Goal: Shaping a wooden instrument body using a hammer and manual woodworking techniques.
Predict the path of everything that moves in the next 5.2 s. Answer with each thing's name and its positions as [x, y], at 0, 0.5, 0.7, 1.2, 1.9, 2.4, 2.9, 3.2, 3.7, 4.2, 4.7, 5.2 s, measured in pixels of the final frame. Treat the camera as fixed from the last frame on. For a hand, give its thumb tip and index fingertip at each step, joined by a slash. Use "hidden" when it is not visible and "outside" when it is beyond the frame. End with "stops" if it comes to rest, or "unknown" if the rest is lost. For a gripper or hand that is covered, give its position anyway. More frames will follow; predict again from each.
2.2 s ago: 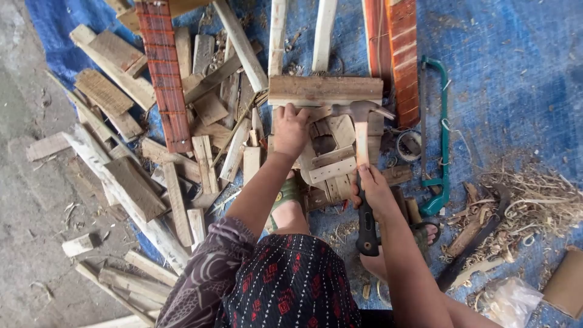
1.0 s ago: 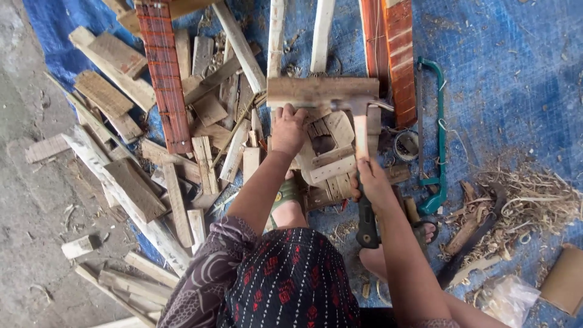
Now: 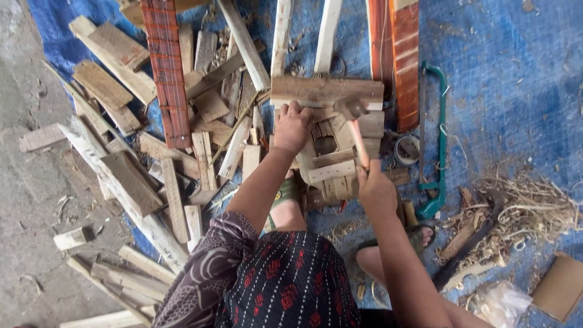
claw hammer with black grip: [366, 166] [375, 161] [388, 168] [364, 180] [361, 183] [423, 169] [404, 147] [354, 101] [326, 72] [292, 88] [259, 125] [352, 85]
small wooden instrument body: [329, 152] [329, 154] [328, 155] [324, 157] [329, 157] [333, 149] [339, 152] [337, 153] [332, 152] [340, 147] [341, 149] [338, 152]
left hand: [310, 125]/[308, 117] [311, 125]/[308, 118] [312, 127]/[311, 119] [308, 132]/[303, 118] [318, 172]/[305, 174] [302, 150]/[294, 145] [308, 141]/[300, 132] [313, 144]/[304, 131] [307, 140]/[302, 128] [308, 139]/[302, 132] [304, 143]/[301, 142] [313, 145]/[307, 131]
right hand: [362, 168]/[369, 168] [370, 161]/[376, 163] [381, 168]/[390, 163] [360, 182]/[364, 180] [357, 187]/[367, 171] [415, 187]/[421, 166] [408, 126]/[408, 130] [341, 72]/[339, 96] [304, 34]/[314, 58] [266, 75]/[280, 88] [239, 118]/[251, 118] [339, 54]/[335, 76]

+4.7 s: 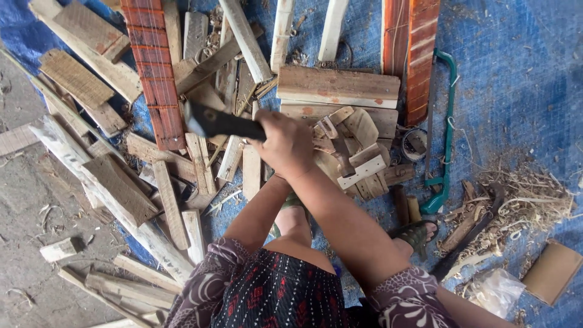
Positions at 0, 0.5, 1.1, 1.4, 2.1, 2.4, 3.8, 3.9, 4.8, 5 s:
claw hammer with black grip: [269, 135] [377, 95] [311, 92] [299, 102] [281, 124] [274, 133] [384, 104] [376, 97] [296, 107] [286, 110]
small wooden instrument body: [351, 152] [347, 156] [353, 152] [359, 152] [358, 156] [356, 156] [345, 161] [343, 161] [356, 155] [357, 157]
left hand: [310, 144]/[307, 143] [320, 146]/[313, 132] [317, 144]/[312, 133] [312, 145]/[307, 144] [312, 147]/[309, 145] [313, 146]/[309, 144] [316, 145]/[313, 131] [316, 145]/[313, 130] [314, 146]/[309, 146] [311, 146]/[310, 144]
right hand: [246, 127]/[259, 126] [365, 59]/[358, 84] [285, 81]/[294, 92] [266, 90]/[286, 103] [255, 119]/[273, 115] [253, 128]/[265, 124] [382, 65]/[372, 88] [372, 59]/[367, 83] [267, 95]/[289, 106] [256, 103]/[280, 108]

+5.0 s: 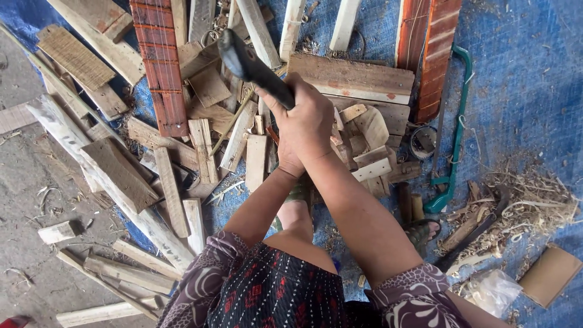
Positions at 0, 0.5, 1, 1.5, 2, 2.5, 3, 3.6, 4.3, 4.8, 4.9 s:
claw hammer with black grip: [291, 99] [271, 114] [410, 95] [477, 134] [457, 168] [415, 201] [369, 189] [371, 186] [399, 185] [407, 185] [369, 185]
small wooden instrument body: [363, 149] [359, 150] [356, 158] [357, 161] [353, 160] [351, 161] [352, 157] [355, 158] stops
left hand: [315, 136]/[313, 134] [318, 137]/[316, 134] [327, 132]/[324, 118] [334, 131]/[327, 110] [332, 134]/[325, 116] [327, 132]/[322, 116] [329, 127]/[322, 112] [327, 130]/[323, 115] stops
right hand: [258, 90]/[284, 96] [248, 107]/[265, 107] [410, 48]/[402, 65] [523, 130]/[506, 124] [499, 193]/[472, 163] [414, 210]/[417, 182] [367, 190]/[378, 164] [369, 185]/[381, 158] [392, 190]/[421, 164] [399, 194]/[429, 171] [367, 188]/[381, 164]

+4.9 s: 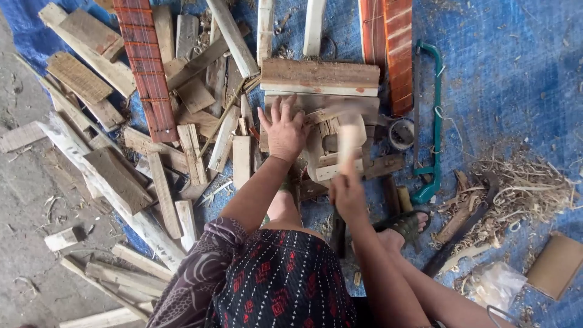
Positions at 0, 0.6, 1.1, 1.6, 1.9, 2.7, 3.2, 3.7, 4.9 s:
claw hammer with black grip: [344, 173] [347, 170] [372, 169] [393, 112] [360, 87] [337, 66] [296, 72] [273, 94] [426, 120]
left hand: [306, 126]/[301, 116] [307, 129]/[300, 116] [309, 129]/[300, 113] [310, 128]/[301, 113] [311, 129]/[302, 113] [308, 127]/[300, 114] [287, 20]/outside [264, 49]/[256, 47] [308, 144]/[301, 127]
right hand: [342, 176]/[354, 152] [345, 172]/[354, 145] [414, 175]/[356, 166] [383, 96]/[396, 93] [359, 60]/[345, 82] [321, 37]/[322, 58] [279, 72]/[288, 83] [259, 95]/[277, 99] [451, 93]/[427, 110]

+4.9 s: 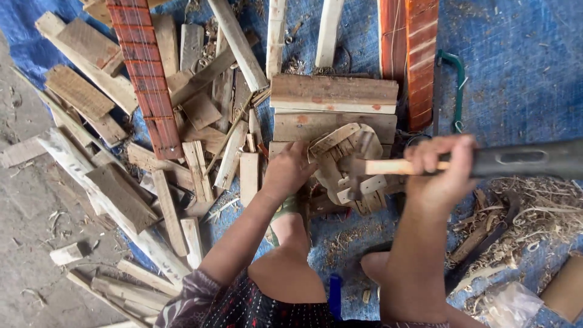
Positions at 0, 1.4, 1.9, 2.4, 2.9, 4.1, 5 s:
claw hammer with black grip: [442, 166] [334, 101] [297, 114] [286, 122] [367, 113] [317, 133] [349, 156]
small wooden instrument body: [347, 167] [338, 172] [353, 164] [358, 161] [347, 169] [340, 162] [332, 144]
left hand: [313, 166]/[306, 147] [308, 157]/[305, 145] [311, 152]/[303, 147] [307, 160]/[303, 158] [315, 159]/[311, 142] [321, 121]/[318, 123] [308, 126]/[308, 120]
right hand: [472, 140]/[444, 155] [314, 68]/[319, 89] [271, 97]/[284, 108] [260, 112]/[282, 122] [356, 78]/[352, 109] [290, 117]/[299, 135] [338, 144]/[332, 154]

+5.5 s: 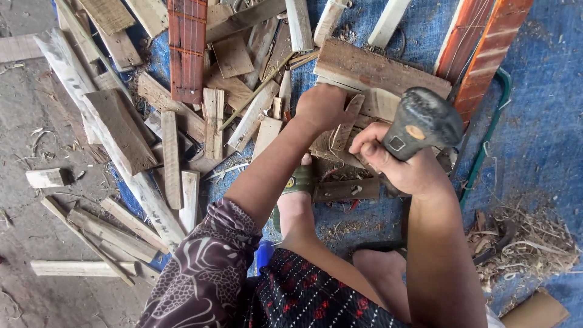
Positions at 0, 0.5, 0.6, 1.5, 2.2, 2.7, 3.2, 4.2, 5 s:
claw hammer with black grip: [397, 148] [368, 133] [365, 133] [339, 152] [319, 181] [381, 115] [341, 115] [350, 174] [363, 112]
small wooden instrument body: [360, 135] [382, 132] [383, 131] [381, 129] [380, 126] [380, 132] [389, 130] stops
left hand: [349, 114]/[334, 110] [339, 113]/[335, 116] [336, 110]/[331, 113] [335, 100]/[338, 107] [348, 114]/[334, 106] [342, 106]/[334, 109] [333, 95]/[332, 103] [350, 118]/[335, 109] [335, 106]/[333, 111]
right hand: [366, 146]/[356, 154] [334, 130]/[331, 137] [331, 134]/[329, 129] [305, 138]/[322, 152] [309, 186]/[301, 172] [347, 91]/[351, 119] [300, 105]/[316, 121] [315, 164]/[326, 160] [332, 103]/[337, 120]

